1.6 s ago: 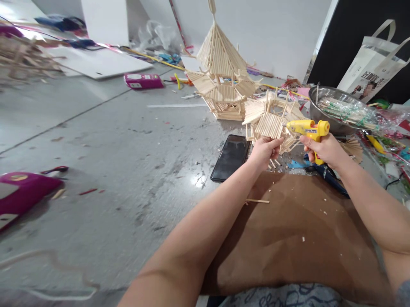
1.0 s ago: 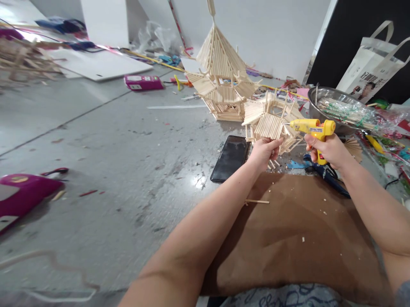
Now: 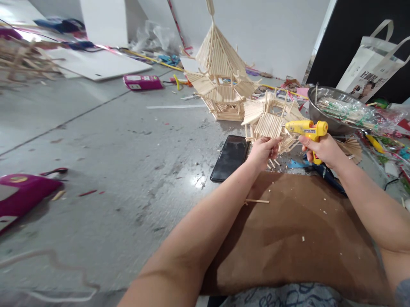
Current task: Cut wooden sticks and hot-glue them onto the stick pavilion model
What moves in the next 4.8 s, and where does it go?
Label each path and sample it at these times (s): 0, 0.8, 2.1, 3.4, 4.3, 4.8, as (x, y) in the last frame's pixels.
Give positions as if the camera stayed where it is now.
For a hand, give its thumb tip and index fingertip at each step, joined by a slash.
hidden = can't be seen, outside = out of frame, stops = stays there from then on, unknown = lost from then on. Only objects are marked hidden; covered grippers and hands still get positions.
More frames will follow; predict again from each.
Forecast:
right hand: (297, 139)/(304, 144) (298, 139)/(304, 143) (299, 144)/(308, 151) (292, 144)/(310, 156) (294, 142)/(308, 152) unknown

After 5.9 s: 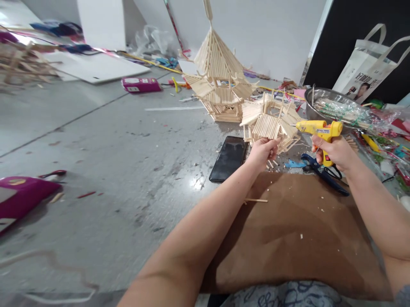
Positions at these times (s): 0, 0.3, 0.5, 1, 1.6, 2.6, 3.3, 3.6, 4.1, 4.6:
yellow hot glue gun: (324, 130) (310, 129) (308, 129) (309, 127) (308, 128) (365, 158) (364, 168) (359, 166) (352, 165) (357, 172)
left hand: (280, 140)/(274, 148) (279, 139)/(274, 146) (279, 139)/(273, 146) (279, 139)/(273, 145) (279, 139)/(274, 145) (286, 161)/(288, 163) (257, 178)/(256, 175) (262, 178)/(260, 178) (284, 185)/(279, 188) (287, 190)/(283, 192)
right hand: (309, 138)/(313, 144) (296, 137)/(303, 142) (295, 138)/(302, 144) (294, 137)/(301, 142) (293, 137)/(301, 142) (355, 158)/(350, 161) (357, 161)/(358, 170) (355, 162)/(361, 176) (352, 163)/(354, 167) (337, 166)/(333, 165)

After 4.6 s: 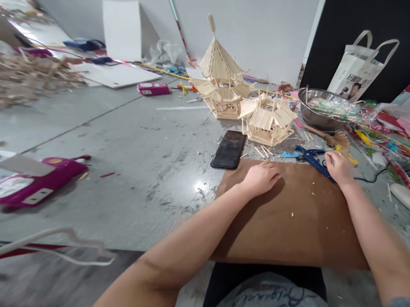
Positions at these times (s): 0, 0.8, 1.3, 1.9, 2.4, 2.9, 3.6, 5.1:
short wooden stick: hidden (269, 152) (268, 154) (273, 147) (271, 132) (271, 128) stops
left hand: (279, 176)/(276, 179) (255, 157)/(257, 158) (259, 158)/(261, 153) (270, 153)/(269, 164) (275, 139)/(274, 147) (275, 134)/(273, 144) stops
right hand: (327, 156)/(325, 156) (279, 155)/(279, 157) (273, 158)/(273, 159) (277, 148)/(280, 151) (272, 133)/(269, 137) (270, 128)/(268, 133) (270, 128)/(269, 139) (270, 128)/(271, 138)

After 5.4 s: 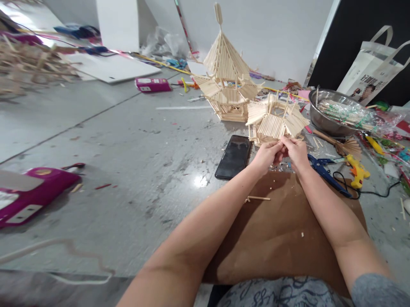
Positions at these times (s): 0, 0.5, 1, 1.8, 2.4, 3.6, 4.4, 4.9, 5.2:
short wooden stick: (283, 134) (283, 134) (283, 134) (283, 134) (284, 136) (298, 151) (303, 176) (300, 179) (291, 169)
left hand: (285, 141)/(284, 152) (286, 141)/(284, 152) (286, 141)/(283, 151) (285, 141)/(283, 151) (285, 141)/(284, 151) (292, 155)/(290, 159) (308, 174)/(306, 174) (305, 178)/(302, 180) (296, 171)/(292, 175)
right hand: (281, 137)/(282, 148) (282, 137)/(284, 148) (282, 136)/(283, 147) (282, 138)/(283, 148) (284, 140)/(283, 147) (297, 156)/(297, 160) (304, 183)/(301, 184) (300, 185)/(298, 188) (324, 173)/(326, 171)

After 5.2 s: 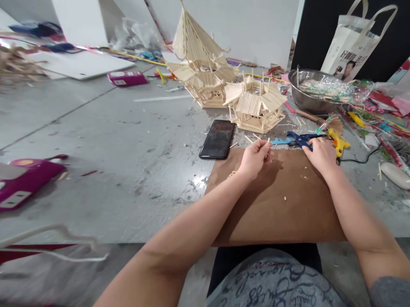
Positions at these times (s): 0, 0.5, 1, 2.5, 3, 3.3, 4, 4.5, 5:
blue cutting pliers: (304, 141) (309, 125) (301, 128) (284, 151) stops
short wooden stick: (268, 142) (267, 142) (257, 138) (271, 145) stops
left hand: (272, 144)/(271, 149) (270, 144)/(269, 149) (259, 139)/(260, 145) (271, 150)/(275, 152) (273, 149)/(276, 153) (275, 149)/(276, 155) (274, 148)/(271, 157) (274, 148)/(274, 152) (278, 146)/(276, 153)
right hand: (304, 147)/(307, 145) (311, 136)/(313, 135) (296, 145)/(300, 150) (288, 164)/(285, 147) (293, 164)/(286, 147) stops

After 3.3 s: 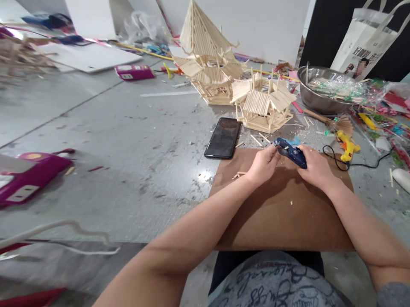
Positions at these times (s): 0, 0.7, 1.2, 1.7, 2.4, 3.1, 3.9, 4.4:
short wooden stick: (278, 147) (277, 146) (277, 146) (279, 147) (283, 150) (279, 147) (286, 149) (287, 149)

